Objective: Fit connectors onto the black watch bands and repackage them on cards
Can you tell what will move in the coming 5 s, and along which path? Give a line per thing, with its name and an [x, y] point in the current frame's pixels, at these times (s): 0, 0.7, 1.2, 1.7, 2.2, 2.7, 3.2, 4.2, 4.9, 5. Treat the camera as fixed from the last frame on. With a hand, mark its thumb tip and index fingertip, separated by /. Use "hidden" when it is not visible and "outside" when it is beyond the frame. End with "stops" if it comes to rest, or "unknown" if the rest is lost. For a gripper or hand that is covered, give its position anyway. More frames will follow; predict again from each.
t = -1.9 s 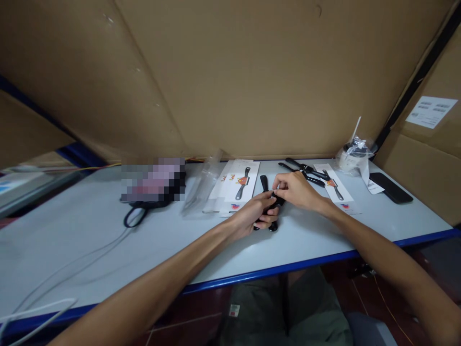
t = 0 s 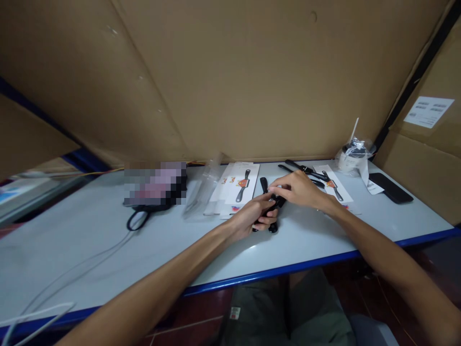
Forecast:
black two-handled tool (band-like): [275, 200] [276, 198] [272, 187] [272, 185] [272, 185] [272, 185] [273, 191] stops
left hand: [278, 203]/[278, 198] [278, 202]/[278, 196] [275, 194]/[276, 183] [275, 193]/[274, 184] [274, 193]/[276, 180] [275, 191]/[275, 179] [277, 195]/[278, 186] stops
right hand: [272, 188]/[272, 196] [273, 182]/[283, 196] [281, 168]/[284, 179] [282, 183]/[283, 188] [276, 188]/[284, 191] [277, 186]/[283, 191] [280, 184]/[266, 187] [280, 191]/[271, 196] [280, 189]/[269, 191] [281, 188]/[273, 191]

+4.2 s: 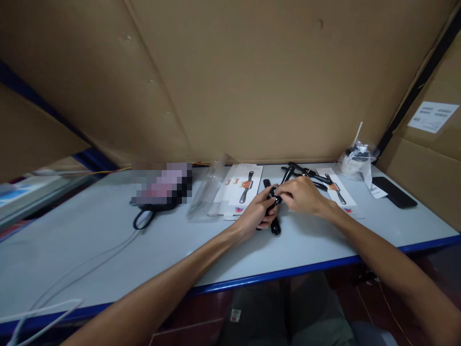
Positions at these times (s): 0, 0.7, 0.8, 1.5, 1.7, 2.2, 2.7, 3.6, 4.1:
black two-handled tool (band-like): [276, 195] [276, 195] [276, 194] [275, 192] [275, 190] [273, 183] stops
left hand: [281, 199]/[281, 188] [280, 200]/[282, 189] [279, 200]/[282, 188] [280, 198]/[281, 185] [278, 196]/[278, 180] [277, 191]/[273, 173] [277, 195]/[276, 177] [274, 196]/[266, 171] [272, 197]/[265, 173]
right hand: [284, 193]/[274, 198] [284, 192]/[272, 193] [284, 191]/[277, 193] [284, 186]/[275, 185] [286, 182]/[280, 181] [291, 178]/[285, 178] [271, 191]/[275, 186] [276, 190]/[265, 176] [273, 194]/[260, 182]

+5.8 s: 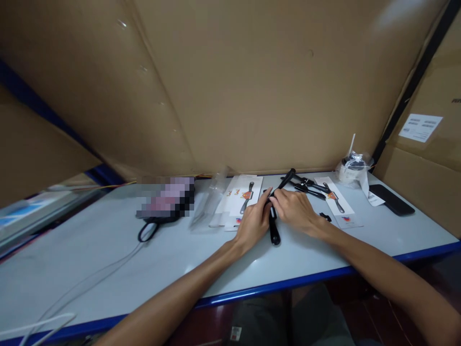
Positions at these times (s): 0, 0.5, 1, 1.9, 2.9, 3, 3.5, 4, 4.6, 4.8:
black two-handled tool (band-like): [272, 195] [293, 194] [307, 172] [300, 192] [294, 190] stops
black two-handled tool (band-like): [272, 216] [272, 216] [272, 216] [271, 215] [269, 201] [271, 200] [267, 194] [267, 197] stops
small gray metal plate: hidden hidden [296, 197] [296, 197] hidden hidden hidden hidden [294, 204] [291, 208]
left hand: [269, 204]/[272, 190] [272, 209]/[275, 188] [262, 193]/[263, 180] [270, 206]/[270, 200] [265, 207]/[266, 196] [268, 205]/[267, 193] [271, 198]/[267, 191] [270, 200]/[268, 198] [273, 202]/[270, 200] [273, 202]/[271, 200]
right hand: [272, 198]/[273, 198] [284, 178]/[289, 185] [312, 166]/[313, 179] [311, 195]/[308, 193] unknown

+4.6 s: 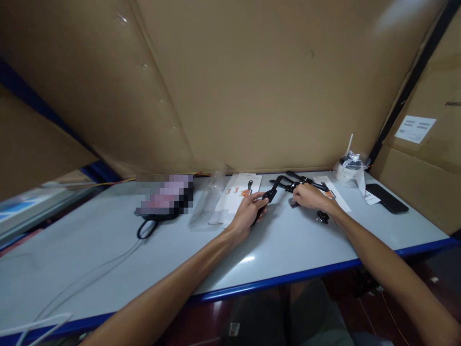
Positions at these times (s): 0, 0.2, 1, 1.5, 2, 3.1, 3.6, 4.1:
small gray metal plate: [293, 202] [290, 206] [289, 207] [289, 206] [281, 193] [275, 193] stops
right hand: [297, 200]/[294, 205] [296, 195]/[292, 201] [290, 213]/[295, 207] [289, 213]/[293, 207] [278, 195]/[290, 198] [277, 199]/[284, 203] [277, 197]/[283, 201] [284, 190]/[286, 196]

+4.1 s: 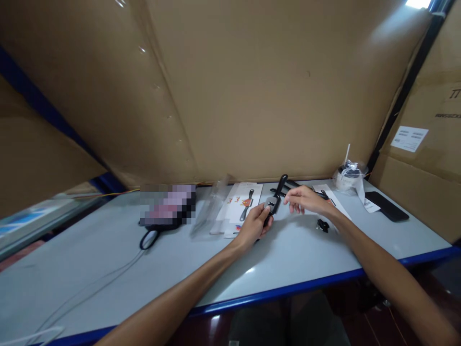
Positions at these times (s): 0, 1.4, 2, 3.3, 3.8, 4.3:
black two-handled tool (band-like): [274, 204] [272, 206] [279, 218] [272, 207] [274, 204] [277, 210]
small gray metal plate: [272, 202] [271, 204] [278, 217] hidden hidden hidden
small black connector cap: [323, 226] [304, 215] [287, 201] [273, 205] [275, 203] [277, 208]
small silver screw: [318, 228] [318, 228] hidden [288, 216] [289, 214] [284, 199]
left hand: [276, 205]/[268, 213] [276, 207]/[267, 215] [282, 219]/[275, 225] [275, 209]/[268, 216] [279, 207]/[269, 215] [280, 211]/[272, 218]
right hand: [284, 199]/[286, 204] [302, 221]/[301, 214] [287, 203]/[287, 199] [291, 219]/[285, 219] [297, 216]/[290, 221] [288, 203]/[284, 202]

